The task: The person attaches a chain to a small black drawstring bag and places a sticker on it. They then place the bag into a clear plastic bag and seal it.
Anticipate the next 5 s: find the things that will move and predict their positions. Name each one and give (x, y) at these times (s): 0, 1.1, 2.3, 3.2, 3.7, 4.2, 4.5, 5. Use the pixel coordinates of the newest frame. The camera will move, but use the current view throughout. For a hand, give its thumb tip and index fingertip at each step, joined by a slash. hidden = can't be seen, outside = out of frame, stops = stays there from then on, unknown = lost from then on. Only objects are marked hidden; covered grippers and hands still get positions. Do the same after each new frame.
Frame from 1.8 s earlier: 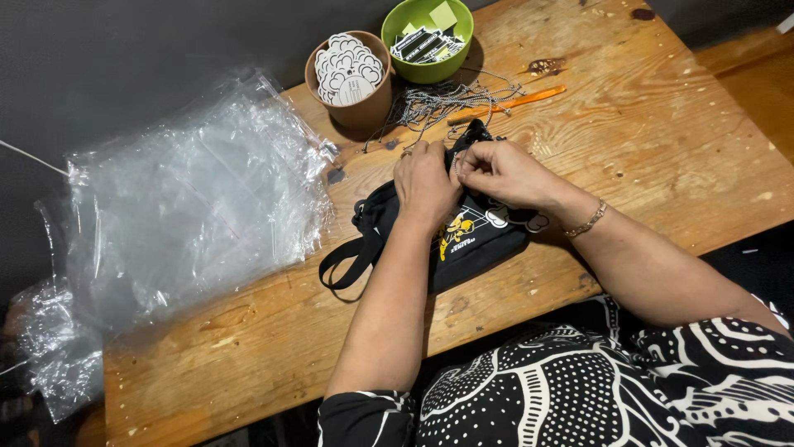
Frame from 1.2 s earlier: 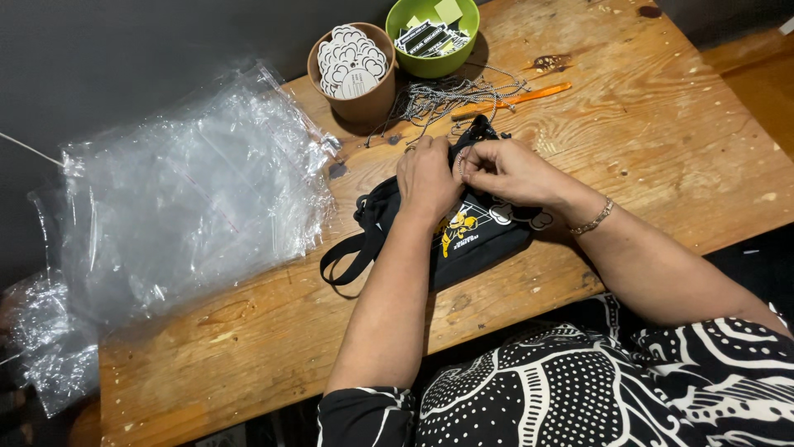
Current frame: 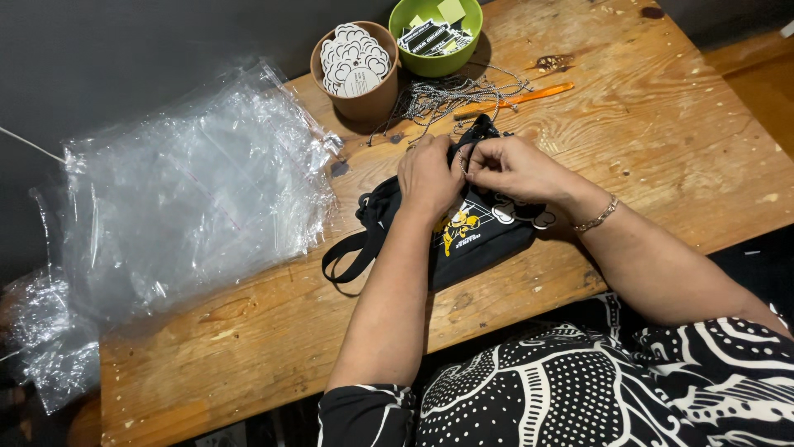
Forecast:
left hand: (464, 151)/(451, 151) (470, 146)/(455, 148) (475, 161)/(484, 135) (464, 155)/(455, 153) (468, 160)/(456, 158) (468, 162)/(457, 163) (471, 166)/(471, 156) (478, 153)/(483, 142)
right hand: (470, 179)/(471, 180) (471, 163)/(474, 167) (466, 167)/(478, 175) (465, 164)/(472, 168) (463, 163)/(472, 171) (464, 162)/(470, 169) (467, 158)/(472, 167) (476, 154)/(477, 163)

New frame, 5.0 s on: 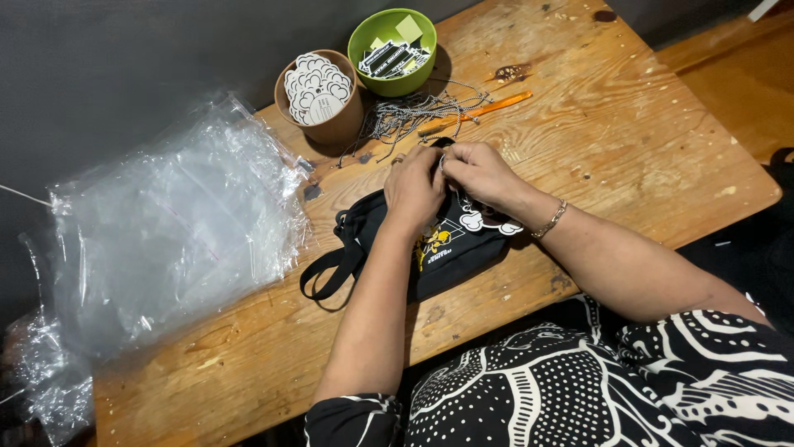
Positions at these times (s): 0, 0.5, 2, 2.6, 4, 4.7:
small black bag with yellow print: (428, 235) (427, 236) (402, 231) (402, 233) (417, 233) (419, 237)
cartoon-shaped tag on a chain: (490, 216) (493, 212) (501, 193) (499, 193) (486, 220) (492, 216)
left hand: (443, 167)/(448, 155) (443, 157)/(441, 154) (438, 161)/(432, 149) (437, 157)/(424, 167) (424, 160)/(430, 154) (423, 157)/(429, 156)
right hand: (442, 168)/(444, 176) (447, 161)/(447, 164) (424, 202)/(443, 201) (426, 205)/(444, 204) (435, 159)/(432, 153) (433, 158)/(439, 158)

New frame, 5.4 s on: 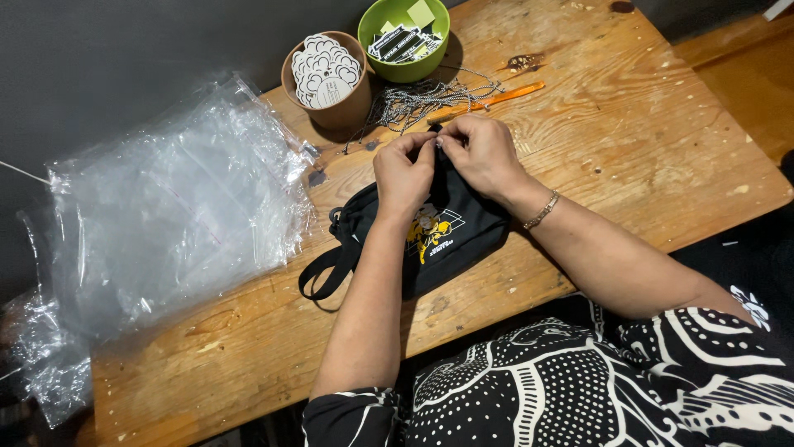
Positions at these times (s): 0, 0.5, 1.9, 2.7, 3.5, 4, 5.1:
cartoon-shaped tag on a chain: hidden hidden (489, 203) (512, 189) (489, 204) (491, 203) (500, 205)
left hand: (431, 141)/(435, 131) (428, 145)/(431, 142) (426, 150)/(423, 137) (430, 148)/(436, 145) (429, 148)/(430, 142) (432, 152)/(435, 143) (433, 155)/(438, 150)
right hand: (442, 138)/(442, 133) (434, 147)/(433, 142) (434, 153)/(434, 147) (433, 148)/(436, 147) (433, 152)/(431, 147) (436, 151)/(436, 146) (443, 151)/(438, 145)

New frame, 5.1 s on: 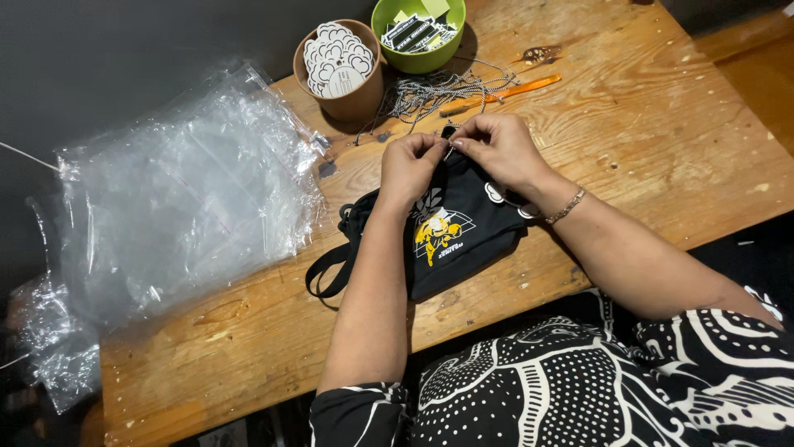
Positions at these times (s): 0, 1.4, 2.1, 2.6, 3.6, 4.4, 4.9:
cartoon-shaped tag on a chain: (511, 199) (511, 188) (512, 184) (508, 186) hidden (499, 193) (478, 183)
left hand: (444, 147)/(449, 143) (445, 145)/(448, 143) (447, 143)/(447, 139) (445, 143)/(447, 138) (442, 137)/(441, 140) (421, 132)/(419, 145) (418, 116)/(430, 127)
right hand: (454, 144)/(450, 137) (450, 141)/(450, 136) (451, 142)/(449, 135) (450, 145)/(457, 141) (449, 143)/(452, 135) (452, 153)/(448, 140) (469, 171)/(454, 162)

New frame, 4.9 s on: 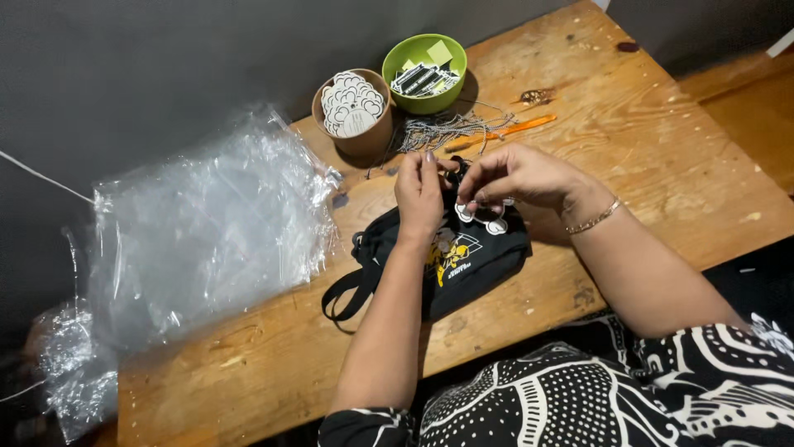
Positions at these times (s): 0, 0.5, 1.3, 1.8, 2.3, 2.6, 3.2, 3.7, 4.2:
left hand: (427, 153)/(438, 163) (432, 155)/(439, 162) (453, 159)/(453, 165) (453, 164)/(448, 165) (452, 159)/(448, 162) (451, 157)/(442, 156) (440, 158)/(436, 143) (444, 169)/(437, 154) (456, 179)/(463, 175)
right hand: (476, 202)/(462, 194) (456, 197)/(449, 187) (460, 164)/(457, 157) (459, 173)/(456, 167) (457, 174)/(453, 169) (457, 162)/(453, 161) (449, 180)/(447, 180) (451, 176)/(452, 172) (460, 182)/(462, 179)

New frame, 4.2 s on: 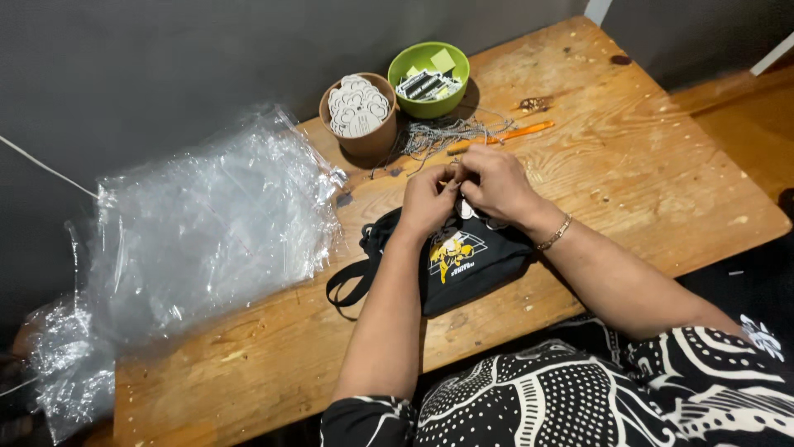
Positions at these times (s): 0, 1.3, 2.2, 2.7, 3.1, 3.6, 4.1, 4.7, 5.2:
cartoon-shaped tag on a chain: (480, 211) (470, 182) (472, 196) (477, 193) (478, 192) (478, 190) (472, 186) (458, 192) (460, 194)
left hand: (457, 180)/(464, 176) (433, 161)/(430, 170) (459, 158)/(457, 161) (457, 164)/(450, 148) (460, 164)/(459, 148) (452, 163)/(450, 163) (444, 163)/(456, 158) (443, 156)/(450, 162) (445, 166)/(449, 169)
right hand: (461, 182)/(463, 179) (472, 219)/(470, 212) (450, 180)/(464, 185) (464, 158)/(470, 174) (466, 162)/(465, 172) (458, 167)/(453, 160) (462, 160)/(460, 160) (446, 161)/(447, 166) (449, 161)/(447, 163)

